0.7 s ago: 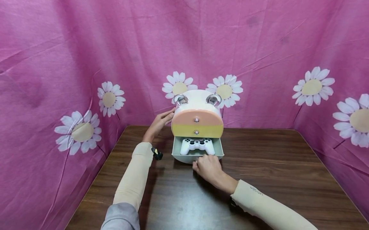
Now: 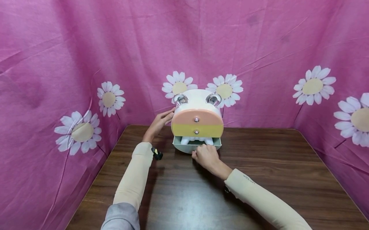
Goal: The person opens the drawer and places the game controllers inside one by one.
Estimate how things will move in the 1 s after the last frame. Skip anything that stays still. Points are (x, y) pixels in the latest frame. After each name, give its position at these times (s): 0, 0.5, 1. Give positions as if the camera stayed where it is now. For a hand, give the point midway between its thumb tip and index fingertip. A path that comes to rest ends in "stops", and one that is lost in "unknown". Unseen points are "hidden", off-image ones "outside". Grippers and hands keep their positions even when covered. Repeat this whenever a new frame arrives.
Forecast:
right hand: (202, 156) (202, 148) (201, 147)

